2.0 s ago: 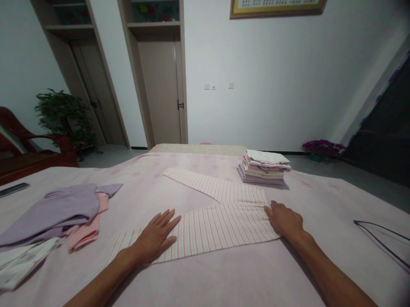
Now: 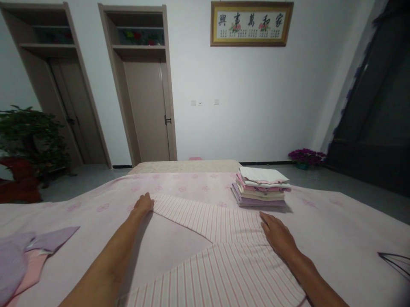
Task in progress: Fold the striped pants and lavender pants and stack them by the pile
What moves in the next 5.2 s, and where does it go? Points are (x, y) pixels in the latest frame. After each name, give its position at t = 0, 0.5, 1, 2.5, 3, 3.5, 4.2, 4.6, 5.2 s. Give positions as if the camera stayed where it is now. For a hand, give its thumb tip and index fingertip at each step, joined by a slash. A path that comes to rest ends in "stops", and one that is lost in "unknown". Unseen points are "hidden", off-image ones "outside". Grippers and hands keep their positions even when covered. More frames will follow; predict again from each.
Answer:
pink and white striped pants: (215, 252) (209, 251) (188, 283) (189, 303) (208, 247) (207, 247) (210, 248) (210, 249) (209, 253)
right hand: (265, 223)/(260, 214) (266, 223)/(262, 220) (282, 243)/(279, 242) (274, 248)/(275, 246) (282, 231)/(282, 228) (304, 263)/(289, 253) (307, 270)/(301, 271) (306, 268)/(301, 271) (296, 270)/(294, 276)

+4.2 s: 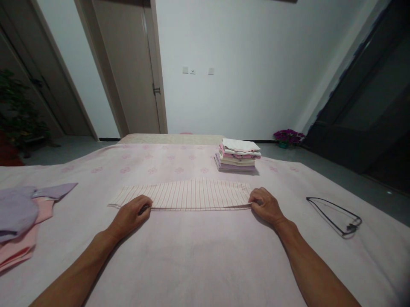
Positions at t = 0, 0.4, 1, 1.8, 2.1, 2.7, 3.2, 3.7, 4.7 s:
left hand: (148, 209)/(152, 208) (147, 208)/(150, 206) (148, 206)/(149, 209) (116, 196)/(113, 201) (113, 198)/(110, 200) (163, 198)/(163, 187) (152, 199)/(150, 186) (174, 184)/(175, 180) (203, 182)/(208, 177)
right hand: (256, 205)/(252, 206) (256, 204)/(253, 206) (249, 204)/(246, 208) (246, 202)/(244, 205) (246, 202)/(244, 205) (245, 199)/(242, 202) (225, 194)/(226, 183) (229, 193)/(231, 183) unknown

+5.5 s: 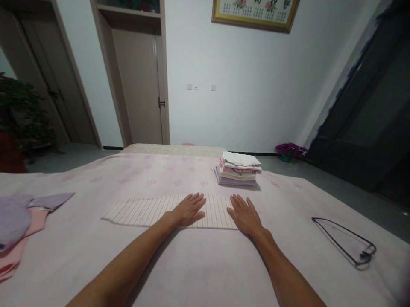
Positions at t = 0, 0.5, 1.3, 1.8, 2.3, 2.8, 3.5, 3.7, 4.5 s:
pink and white striped pants: (179, 210) (179, 210) (179, 210) (179, 210) (182, 212) (184, 211) (203, 211) (204, 212) (207, 206)
left hand: (204, 215)/(207, 201) (149, 208)/(150, 195) (134, 205)/(134, 194) (104, 203)/(101, 205) (112, 208)/(104, 211) (116, 201)/(113, 202) (173, 223)/(171, 209) (161, 216)/(162, 206) (173, 220)/(182, 202)
right hand: (229, 209)/(231, 198) (229, 209)/(231, 198) (191, 216)/(192, 200) (177, 217)/(177, 204) (170, 222)/(172, 207) (170, 223)/(173, 207) (174, 204)/(174, 210) (177, 209)/(175, 202) (224, 189)/(218, 180)

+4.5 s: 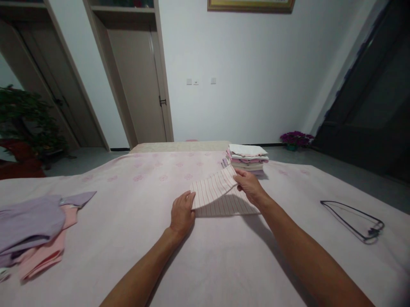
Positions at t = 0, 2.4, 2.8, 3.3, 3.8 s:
pink and white striped pants: (219, 195) (196, 205) (197, 205) (191, 205) (191, 205)
left hand: (189, 210)/(195, 194) (171, 192)/(167, 192) (179, 198)/(179, 190) (180, 202)/(176, 190) (169, 204)/(166, 194)
right hand: (234, 178)/(228, 170) (223, 196)/(227, 198) (221, 193)/(224, 187) (206, 208)/(206, 194) (217, 204)/(213, 194)

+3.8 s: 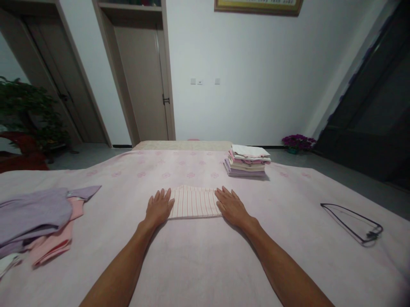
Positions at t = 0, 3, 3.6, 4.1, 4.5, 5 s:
pink and white striped pants: (193, 202) (212, 200) (211, 169) stops
left hand: (172, 200)/(169, 191) (188, 201)/(189, 189) (165, 203)/(167, 195) stops
right hand: (219, 202)/(215, 193) (222, 192)/(222, 187) (216, 167)/(217, 164) (220, 166)/(221, 162) (208, 171)/(211, 165) (210, 180)/(213, 172)

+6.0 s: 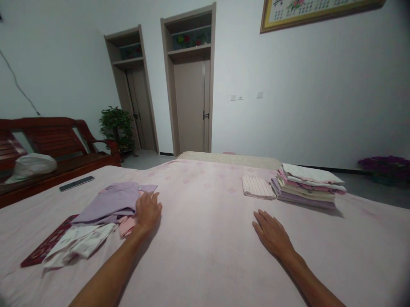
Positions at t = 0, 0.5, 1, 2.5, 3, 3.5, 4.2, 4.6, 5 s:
lavender pants: (112, 202) (112, 200) (208, 226) (205, 230) (235, 233) stops
left hand: (158, 203)/(159, 194) (133, 192)/(129, 193) (201, 206)/(205, 207) (186, 218)/(189, 216) (186, 217)/(187, 217) (184, 198)/(180, 198) (182, 184)/(181, 184) (177, 201)/(170, 205) (171, 213)/(168, 216)
right hand: (256, 224)/(255, 214) (257, 225)/(255, 215) (268, 218)/(261, 216) (231, 239)/(231, 223) (289, 221)/(286, 203) (292, 221)/(298, 224) (291, 216)/(291, 210) unknown

